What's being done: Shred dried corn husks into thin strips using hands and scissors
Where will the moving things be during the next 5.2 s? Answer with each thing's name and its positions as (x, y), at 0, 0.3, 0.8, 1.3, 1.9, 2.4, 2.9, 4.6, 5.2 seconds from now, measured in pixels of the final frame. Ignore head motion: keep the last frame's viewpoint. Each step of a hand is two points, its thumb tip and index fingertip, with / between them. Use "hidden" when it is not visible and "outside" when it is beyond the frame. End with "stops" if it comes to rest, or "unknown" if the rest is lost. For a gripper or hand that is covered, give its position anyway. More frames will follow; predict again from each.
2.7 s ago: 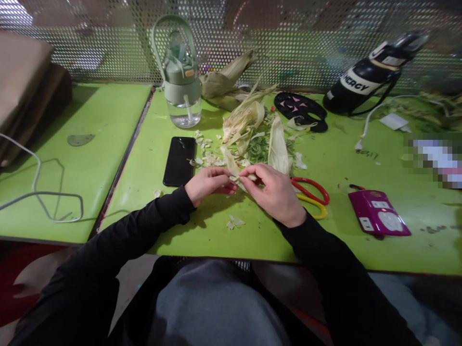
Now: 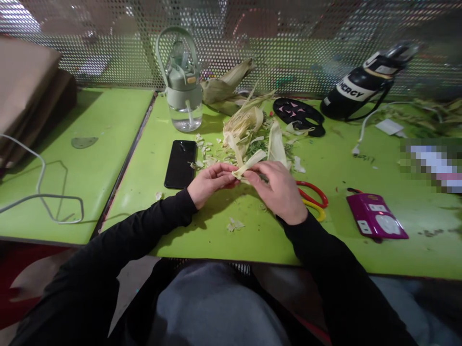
knotted corn husk strips: (239, 174) (245, 177) (249, 177) (258, 180) (236, 179) (245, 191) (238, 189) (235, 185) (243, 189)
left hand: (236, 177)/(236, 172) (238, 185)/(236, 174) (244, 186)/(239, 176) (248, 204)/(246, 188) (241, 187)/(241, 186) (246, 190)/(250, 201) (242, 184)/(244, 194) (241, 196)/(232, 197) (247, 192)/(241, 206)
right hand: (244, 172)/(251, 179) (242, 170)/(241, 181) (251, 166)/(243, 174) (271, 157)/(263, 173) (236, 178)/(237, 175) (244, 171)/(245, 174) (242, 173)/(238, 178) (234, 183)/(234, 180) (240, 176)/(243, 180)

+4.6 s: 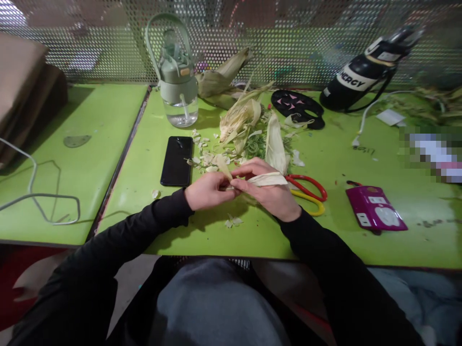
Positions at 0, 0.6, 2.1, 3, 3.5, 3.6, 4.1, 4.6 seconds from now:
knotted corn husk strips: (233, 181) (241, 185) (228, 166) (228, 166) (231, 173) (231, 173) (235, 172) (238, 185)
left hand: (239, 192)/(230, 193) (245, 188)/(239, 203) (231, 169)/(236, 164) (228, 164)/(234, 166) (233, 177)/(232, 179) (230, 180)/(229, 181) (235, 177)/(235, 184) (235, 185)/(242, 192)
right hand: (231, 180)/(232, 176) (238, 171)/(241, 175) (232, 179)/(246, 189) (241, 169)/(240, 170) (236, 178)/(238, 182) (236, 180)/(238, 185) (241, 166)/(241, 172) (238, 171)/(243, 176)

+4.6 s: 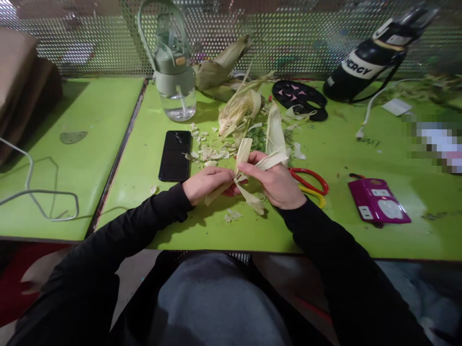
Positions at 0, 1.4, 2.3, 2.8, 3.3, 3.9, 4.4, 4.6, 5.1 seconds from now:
knotted corn husk strips: (238, 179) (232, 164) (224, 159) (227, 163) (232, 163) (228, 165) (233, 165) (234, 167) (233, 161)
left hand: (235, 179)/(241, 186) (231, 165)/(234, 166) (225, 160)/(225, 157) (234, 163)/(227, 166) (238, 170)/(233, 169) (233, 169)/(228, 168) (244, 180)/(237, 179) (246, 184)/(241, 177) (240, 165)/(233, 169)
right hand: (237, 164)/(243, 169) (236, 164)/(236, 161) (231, 170)/(227, 163) (226, 177)/(221, 176) (235, 162)/(237, 162) (229, 176)/(231, 175) (229, 170)/(236, 168) (235, 166)/(238, 167) (236, 163)/(237, 164)

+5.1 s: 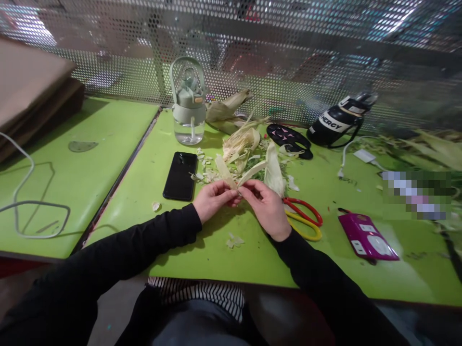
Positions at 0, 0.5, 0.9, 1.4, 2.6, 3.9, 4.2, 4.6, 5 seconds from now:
knotted corn husk strips: (237, 185) (234, 188) (236, 187) (235, 195) stops
left hand: (245, 191)/(236, 193) (247, 201)/(237, 199) (244, 189)/(238, 196) (243, 198)/(240, 204) (235, 202)/(240, 202) (237, 201)/(240, 202) (235, 198)/(238, 198) (239, 204)/(240, 202) (236, 200)/(237, 200)
right hand: (239, 188)/(240, 189) (237, 193)/(235, 194) (239, 190)/(238, 189) (238, 194)/(229, 188) (242, 197)/(241, 198) stops

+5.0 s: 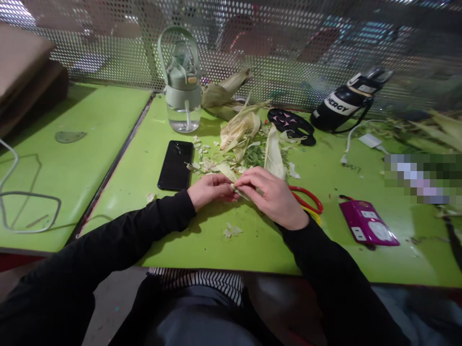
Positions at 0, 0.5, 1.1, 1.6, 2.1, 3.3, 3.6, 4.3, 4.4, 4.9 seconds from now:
knotted corn husk strips: (234, 185) (234, 189) (240, 186) (241, 180) (255, 183) (245, 186) (232, 192) (251, 210) (249, 205) (245, 203)
left hand: (234, 189)/(235, 189) (236, 194)/(237, 194) (242, 190)/(241, 192) (239, 183)/(245, 178) (241, 191)/(241, 174) (246, 190)/(238, 187) (238, 202)/(235, 205) (259, 221)/(251, 229) (257, 212)/(252, 215) (253, 194)/(255, 209)
right hand: (241, 184)/(236, 187) (238, 188)/(235, 189) (242, 183)/(242, 181) (247, 173)/(251, 182) (264, 165)/(255, 170) (257, 171)/(251, 168) (232, 194)/(233, 180) (240, 182)/(241, 186) (248, 173)/(242, 171) (247, 172)/(251, 175)

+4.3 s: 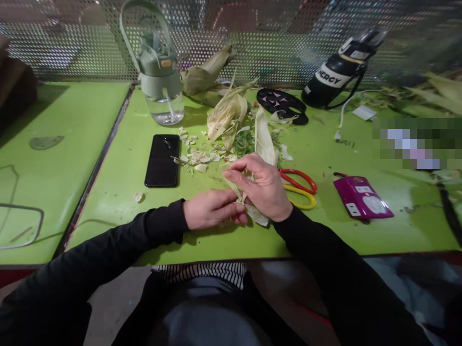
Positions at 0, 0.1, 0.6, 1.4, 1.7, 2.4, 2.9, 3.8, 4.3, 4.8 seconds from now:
knotted corn husk strips: (241, 198) (239, 193) (235, 191) (221, 168) (220, 169) (222, 159) (226, 169) (219, 167) stops
left hand: (250, 208)/(244, 217) (247, 199)/(243, 203) (242, 181)/(245, 196) (229, 171)/(229, 172) (222, 172)/(222, 174) (223, 165)/(227, 158) (224, 173)/(224, 175) (222, 169)/(225, 175) (225, 174)/(219, 174) (221, 180)/(221, 174)
right hand: (227, 170)/(229, 175) (234, 160)/(229, 159) (233, 159)/(239, 162) (230, 169)/(237, 175) (231, 174)/(250, 188) (216, 176)/(226, 189) (224, 177)/(228, 197) (227, 169)/(228, 169) (224, 177)/(226, 184) (229, 169)/(228, 167)

